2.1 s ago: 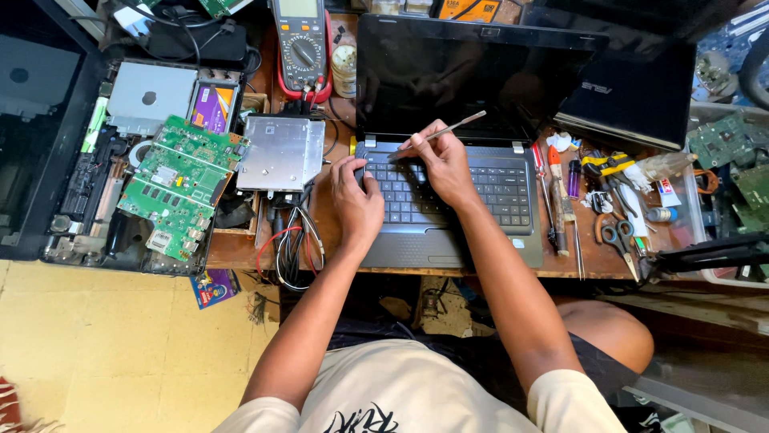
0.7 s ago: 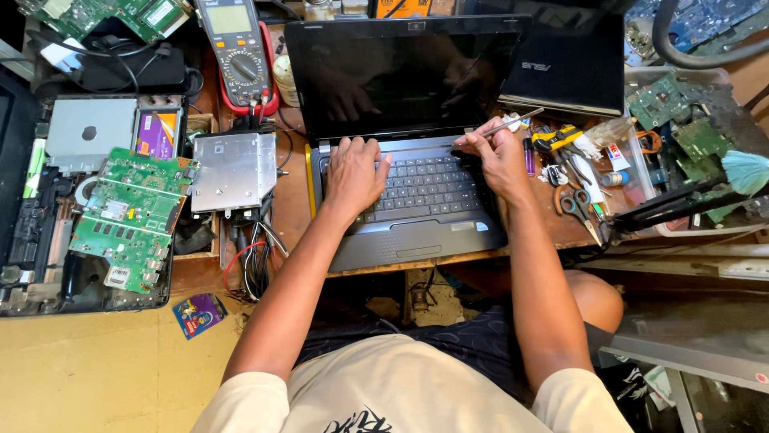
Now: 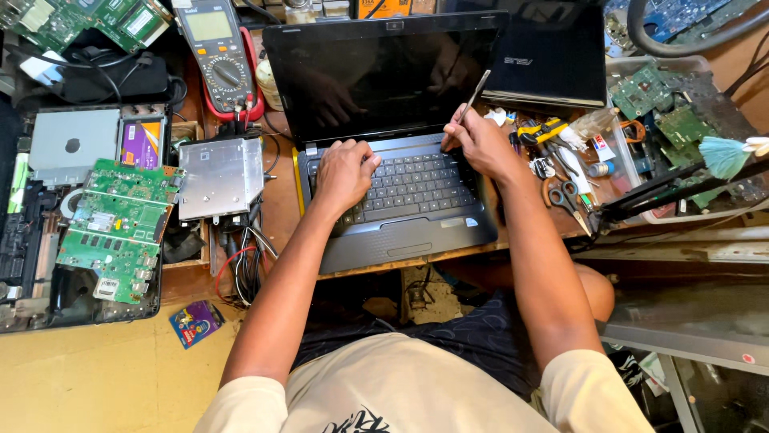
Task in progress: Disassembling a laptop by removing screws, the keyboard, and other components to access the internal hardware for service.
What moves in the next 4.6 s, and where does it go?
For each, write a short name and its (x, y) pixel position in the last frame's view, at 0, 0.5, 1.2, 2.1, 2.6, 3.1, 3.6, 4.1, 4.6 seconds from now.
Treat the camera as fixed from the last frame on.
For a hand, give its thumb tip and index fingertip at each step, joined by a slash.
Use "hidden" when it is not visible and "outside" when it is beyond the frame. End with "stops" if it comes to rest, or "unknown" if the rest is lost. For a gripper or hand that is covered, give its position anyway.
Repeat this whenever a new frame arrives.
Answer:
flat metal pry tool: (467, 107) (515, 104) (484, 140) (488, 136) (528, 202) (515, 233) (419, 191) (399, 190) (397, 187)
black laptop keyboard: (401, 186) (402, 184) (402, 183) (398, 178) (415, 217) (415, 234) stops
left hand: (378, 159)/(370, 164) (379, 155)/(374, 161) (379, 153)/(373, 157) (312, 161)/(311, 162) (329, 233)/(333, 225) (329, 272)/(347, 261) (393, 192)/(376, 181) (387, 200)/(376, 195) (386, 199)/(376, 197)
right hand: (439, 126)/(444, 131) (495, 110)/(483, 122) (469, 149)/(474, 145) (473, 140)/(477, 137) (506, 208)/(509, 197) (502, 244)/(500, 238) (414, 195)/(418, 192) (408, 202)/(414, 200) (404, 201)/(413, 201)

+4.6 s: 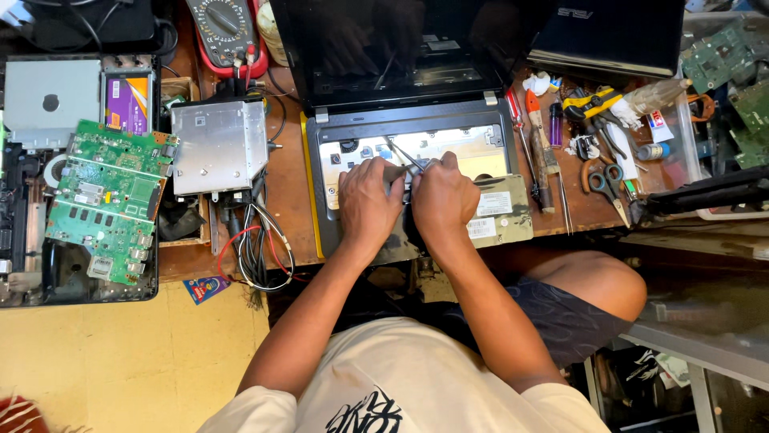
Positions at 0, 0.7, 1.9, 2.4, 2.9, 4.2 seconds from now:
flat metal pry tool: (415, 164) (447, 172) (505, 173) (351, 172) (202, 137) (164, 155)
black laptop keyboard: (433, 220) (433, 220) (390, 192) (214, 126) (221, 144) (203, 149)
green laptop motherboard: (111, 198) (111, 198) (111, 198) (111, 198) (102, 199) (101, 179)
left hand: (402, 179)/(391, 176) (400, 167)/(394, 168) (365, 259)/(353, 195) (260, 193)/(189, 159) (207, 202)/(171, 178) (144, 227)/(15, 204)
right hand: (421, 180)/(432, 180) (440, 173)/(438, 169) (493, 166)/(478, 171) (345, 186)/(337, 197) (189, 153)/(193, 130) (147, 164)/(156, 154)

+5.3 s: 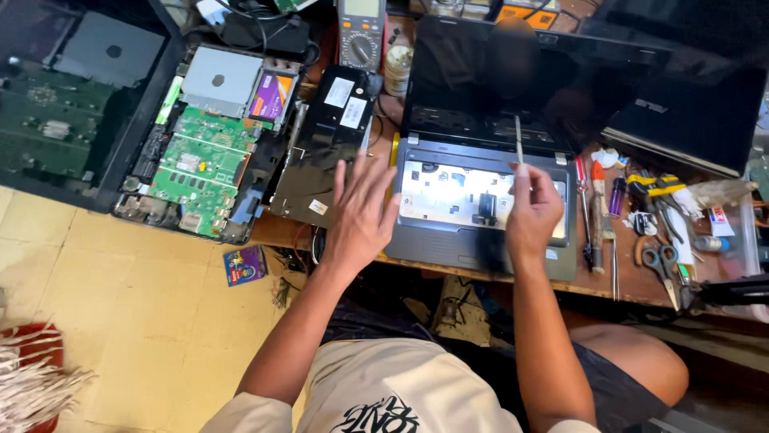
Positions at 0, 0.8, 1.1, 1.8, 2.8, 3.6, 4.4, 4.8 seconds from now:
flat metal pry tool: (520, 156) (573, 201) (607, 212) (595, 208) (514, 213) (510, 213) (515, 214) (568, 196)
left hand: (399, 195)/(395, 170) (402, 157)/(393, 126) (434, 185)/(421, 158) (448, 199)/(449, 191) (490, 218)/(492, 220) (483, 220)/(487, 221) (490, 221)/(491, 225) (490, 225)/(490, 224)
right hand: (521, 172)/(513, 171) (578, 210)/(568, 201) (604, 225)/(593, 214) (594, 221)/(584, 210) (514, 215)/(517, 212) (509, 217)/(512, 213) (514, 216)/(518, 213) (570, 212)/(557, 203)

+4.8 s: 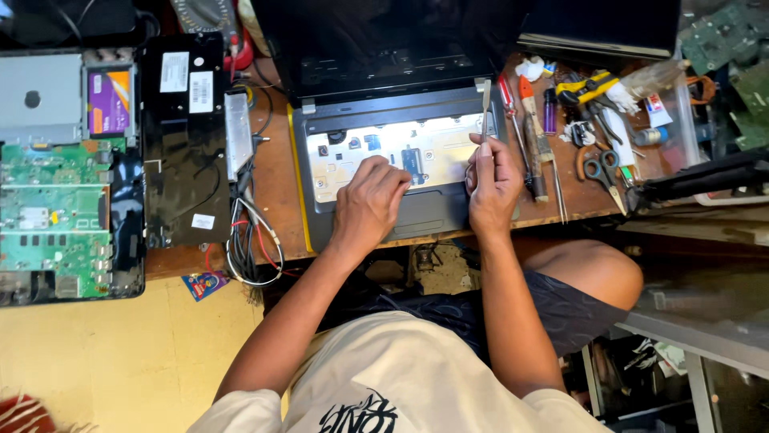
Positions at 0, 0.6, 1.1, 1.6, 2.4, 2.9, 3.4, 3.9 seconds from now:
flat metal pry tool: (485, 124) (510, 128) (519, 147) stops
metal tweezers: (559, 191) (559, 191) (558, 177) (589, 141) (466, 157) (458, 168) (436, 174) (433, 183)
left hand: (409, 184)/(408, 182) (415, 185)/(409, 183) (418, 186)/(412, 182) (410, 184)/(408, 183) (402, 180)/(406, 176) (413, 186)/(412, 185) (402, 179)/(413, 167) (395, 179)/(408, 167)
right hand: (487, 147)/(472, 139) (520, 155)/(516, 131) (557, 188)/(565, 185) (591, 167)/(603, 156) (451, 160)/(469, 141) (451, 166)/(480, 149) (431, 179)/(422, 175) (429, 182)/(427, 177)

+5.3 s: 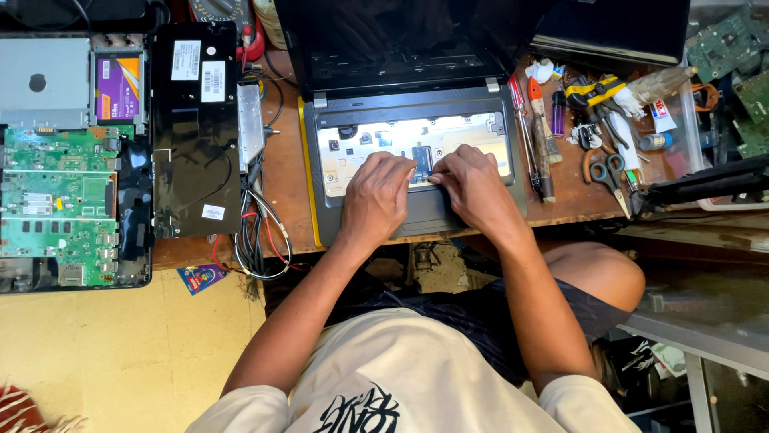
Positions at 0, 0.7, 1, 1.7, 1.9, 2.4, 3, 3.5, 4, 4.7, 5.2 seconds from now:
metal tweezers: (437, 176) (435, 174) (435, 177) (441, 176) (441, 175) (442, 175) (446, 175) (439, 174) (446, 176) (434, 161) (404, 123)
left hand: (408, 172)/(419, 163) (408, 173)/(418, 164) (408, 173)/(419, 163) (416, 178)/(423, 172) (416, 178)/(423, 172) (414, 178)/(424, 171) (416, 177)/(422, 170) (416, 178)/(422, 169) (416, 177)/(420, 170) (359, 154)/(368, 140) (355, 149)/(360, 139)
right hand: (437, 178)/(435, 174) (433, 175)/(432, 175) (431, 180)/(434, 179) (440, 178)/(443, 175) (440, 176)/(443, 173) (443, 176)/(443, 175) (444, 176)/(449, 173) (438, 178)/(439, 176) (448, 176)/(451, 173) (424, 164)/(419, 158) (387, 127)/(382, 129)

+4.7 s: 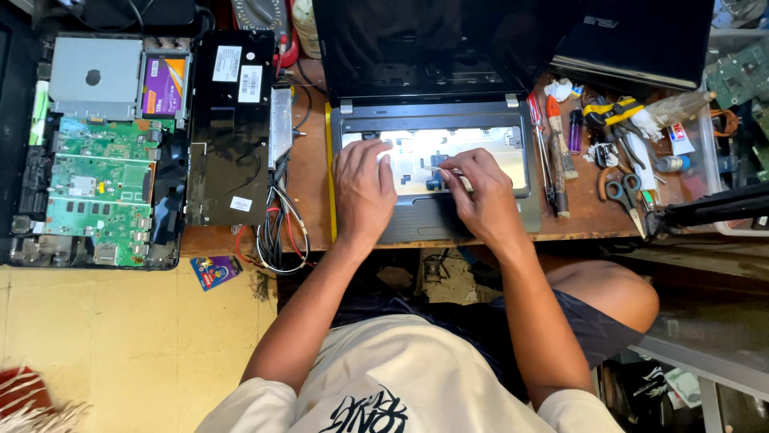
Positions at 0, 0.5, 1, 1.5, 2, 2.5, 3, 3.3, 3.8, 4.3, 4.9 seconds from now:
metal tweezers: (453, 170) (426, 133) (426, 125) (434, 127) (432, 135) (431, 137) (422, 136) (449, 132) (494, 132) stops
left hand: (381, 159)/(391, 147) (377, 155)/(383, 145) (377, 153)/(384, 147) (376, 154)/(383, 148) (377, 153)/(383, 142) (377, 155)/(384, 142) (378, 154)/(382, 136) (379, 154)/(381, 137) (343, 154)/(352, 125) (332, 146)/(325, 123) (335, 144)/(327, 122)
right hand: (444, 172)/(439, 166) (409, 135)/(405, 137) (409, 132)/(401, 140) (414, 134)/(407, 136) (409, 137)/(405, 143) (412, 141)/(406, 145) (412, 135)/(409, 135) (446, 127)/(441, 125) (492, 129)/(490, 128) (493, 129)/(493, 131) (483, 134)/(487, 130)

